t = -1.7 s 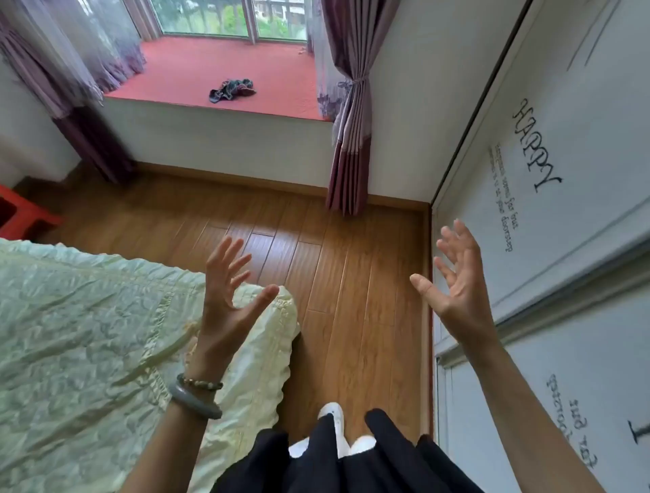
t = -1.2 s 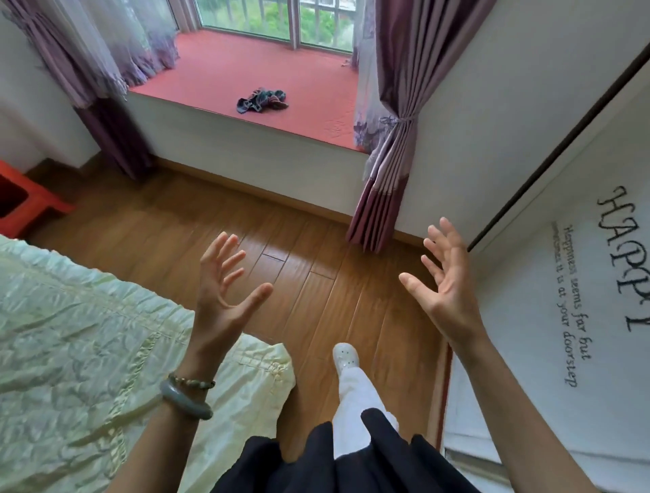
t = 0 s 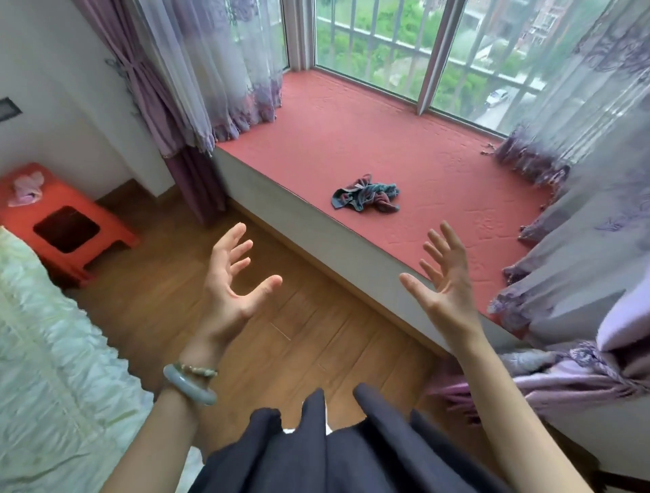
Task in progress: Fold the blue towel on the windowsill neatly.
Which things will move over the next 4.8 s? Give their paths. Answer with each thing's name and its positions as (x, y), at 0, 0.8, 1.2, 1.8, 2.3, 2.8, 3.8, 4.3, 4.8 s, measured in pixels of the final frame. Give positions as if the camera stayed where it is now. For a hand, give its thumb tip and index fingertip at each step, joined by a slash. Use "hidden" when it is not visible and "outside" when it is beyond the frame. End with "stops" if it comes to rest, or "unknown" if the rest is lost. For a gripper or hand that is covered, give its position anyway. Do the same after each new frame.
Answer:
blue and pink polka-dot towel: (366, 195) (366, 195) (366, 195) (366, 195) (369, 195) (370, 191) (398, 92) (432, 47) (410, 106)
left hand: (280, 277)/(246, 224) (329, 128)/(318, 103) (340, 130)/(344, 118) (351, 157)/(359, 158) (357, 181)/(370, 186) (365, 178)/(367, 182) (372, 47)/(378, 48) outside (370, 89)/(374, 91)
right hand: (401, 276)/(438, 222) (394, 135)/(420, 105) (387, 137)/(399, 117) (354, 176)/(360, 175) (333, 203)/(341, 205) (345, 198)/(345, 199) (441, 52)/(439, 52) (499, 4)/(494, 4) (450, 113)/(445, 111)

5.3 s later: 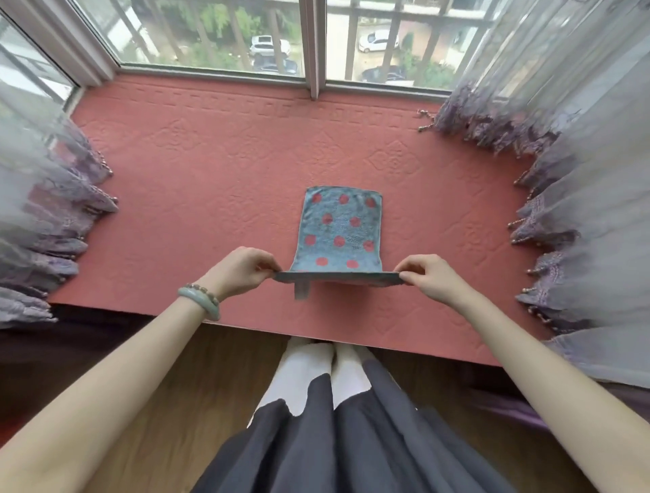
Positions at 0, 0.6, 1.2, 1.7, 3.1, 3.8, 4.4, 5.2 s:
blue and pink polka-dot towel: (339, 244) (337, 226) (340, 229) (340, 226) (340, 234) (341, 268) (339, 262) (339, 262)
left hand: (270, 272)/(279, 272) (295, 196)/(301, 196) (306, 180)/(310, 180) (301, 249)/(302, 236) (287, 266)/(290, 262) (294, 268)/(298, 262) (294, 241)/(294, 241) (323, 277)/(317, 246)
right hand: (403, 276)/(394, 277) (386, 211)/(379, 206) (385, 189)/(383, 189) (375, 246)/(375, 235) (389, 270)/(387, 269) (393, 269)/(386, 265) (383, 244)/(380, 243) (361, 281)/(365, 245)

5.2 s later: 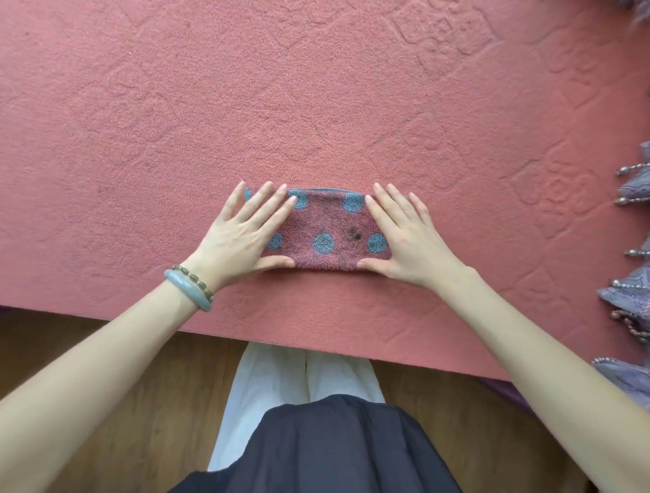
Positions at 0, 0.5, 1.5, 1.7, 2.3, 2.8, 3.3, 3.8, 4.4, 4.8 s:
blue and pink polka-dot towel: (323, 230) (322, 230) (326, 231) (336, 230) (368, 229) (374, 232) (368, 233) (372, 233) (376, 233) (411, 252)
left hand: (293, 257)/(286, 198) (286, 237)/(250, 194) (274, 229)/(258, 209) (285, 222)/(265, 192) (408, 241)/(402, 204) (365, 264)/(351, 202) (349, 268)/(345, 199) (367, 249)/(340, 193) (376, 225)/(374, 215) (404, 222)/(415, 213)
right hand: (359, 264)/(372, 199) (326, 259)/(333, 191) (371, 260)/(387, 187) (390, 266)/(403, 194) (397, 258)/(404, 198) (393, 263)/(401, 204) (386, 263)/(399, 207) (395, 248)/(409, 209) (392, 240)/(403, 219) (437, 258)/(407, 235)

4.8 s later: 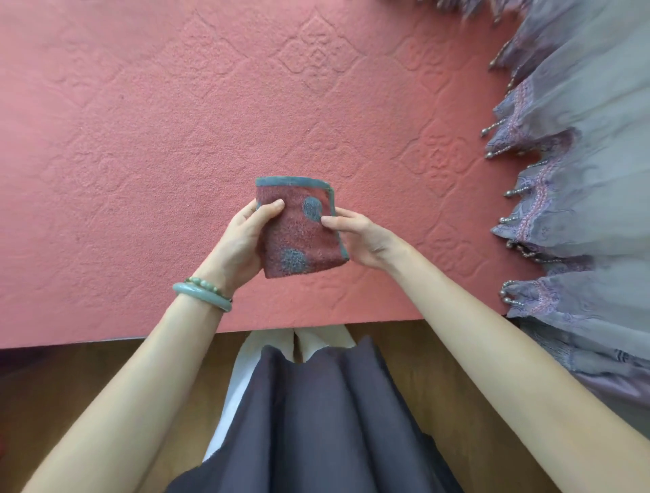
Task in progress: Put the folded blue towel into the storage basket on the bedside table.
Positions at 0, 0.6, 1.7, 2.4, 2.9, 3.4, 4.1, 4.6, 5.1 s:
blue and pink polka-dot towel: (301, 226) (348, 242) hidden hidden hidden outside outside hidden outside
left hand: (285, 205)/(295, 198) (295, 243)/(306, 197) unknown
right hand: (316, 225)/(303, 215) (379, 265)/(377, 216) unknown

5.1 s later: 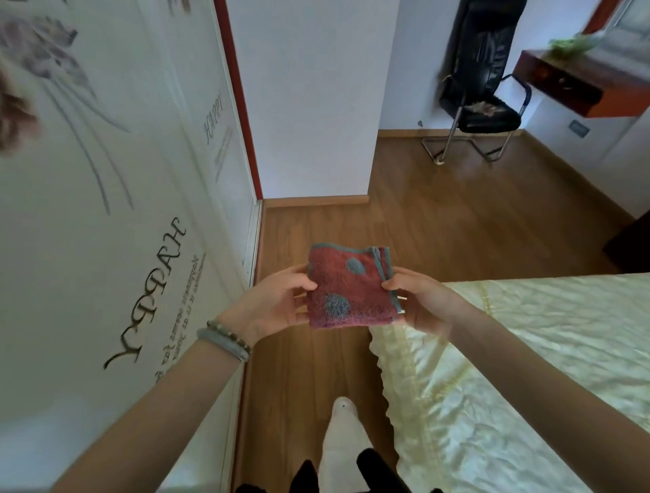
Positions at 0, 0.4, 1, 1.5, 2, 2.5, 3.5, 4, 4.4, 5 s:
blue and pink polka-dot towel: (351, 287) (366, 180) (373, 110) (412, 88) (490, 75) (557, 77) outside outside outside outside
left hand: (321, 290)/(332, 271) (343, 189)/(348, 181) (358, 117)/(367, 114) (399, 94)/(409, 90) (476, 82)/(486, 79) (544, 82)/(554, 82) outside outside outside outside
right hand: (380, 287)/(363, 278) (384, 183)/(373, 182) (386, 118)/(383, 120) (424, 102)/(423, 100) (501, 86)/(501, 86) (566, 88)/(567, 92) outside outside outside outside

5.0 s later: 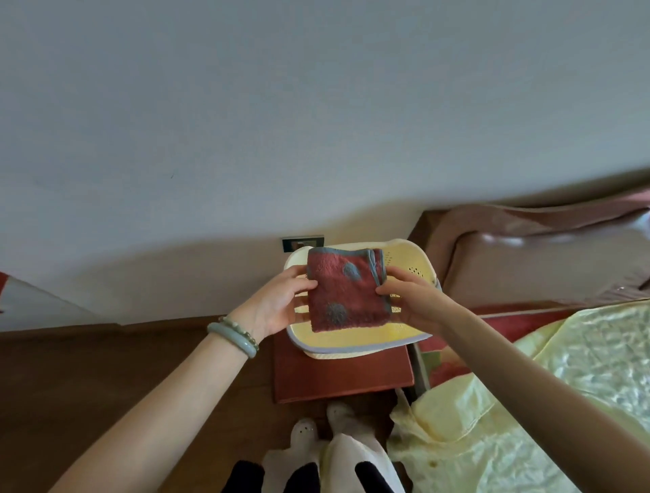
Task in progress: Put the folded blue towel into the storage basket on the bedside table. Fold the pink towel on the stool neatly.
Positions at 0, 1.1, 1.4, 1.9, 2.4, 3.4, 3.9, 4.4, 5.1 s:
blue and pink polka-dot towel: (347, 289) (332, 312) (326, 315) (329, 318) (329, 318) (329, 318) hidden hidden hidden
left hand: (318, 284)/(325, 271) (312, 317)/(310, 314) (310, 321)/(301, 312) (329, 339)/(322, 317) (340, 297)/(340, 268) (536, 243)/(587, 148) outside unknown
right hand: (374, 292)/(365, 274) (346, 323)/(343, 314) (342, 328)/(336, 319) (356, 338)/(333, 321) (360, 300)/(342, 273) (639, 310)/outside unknown

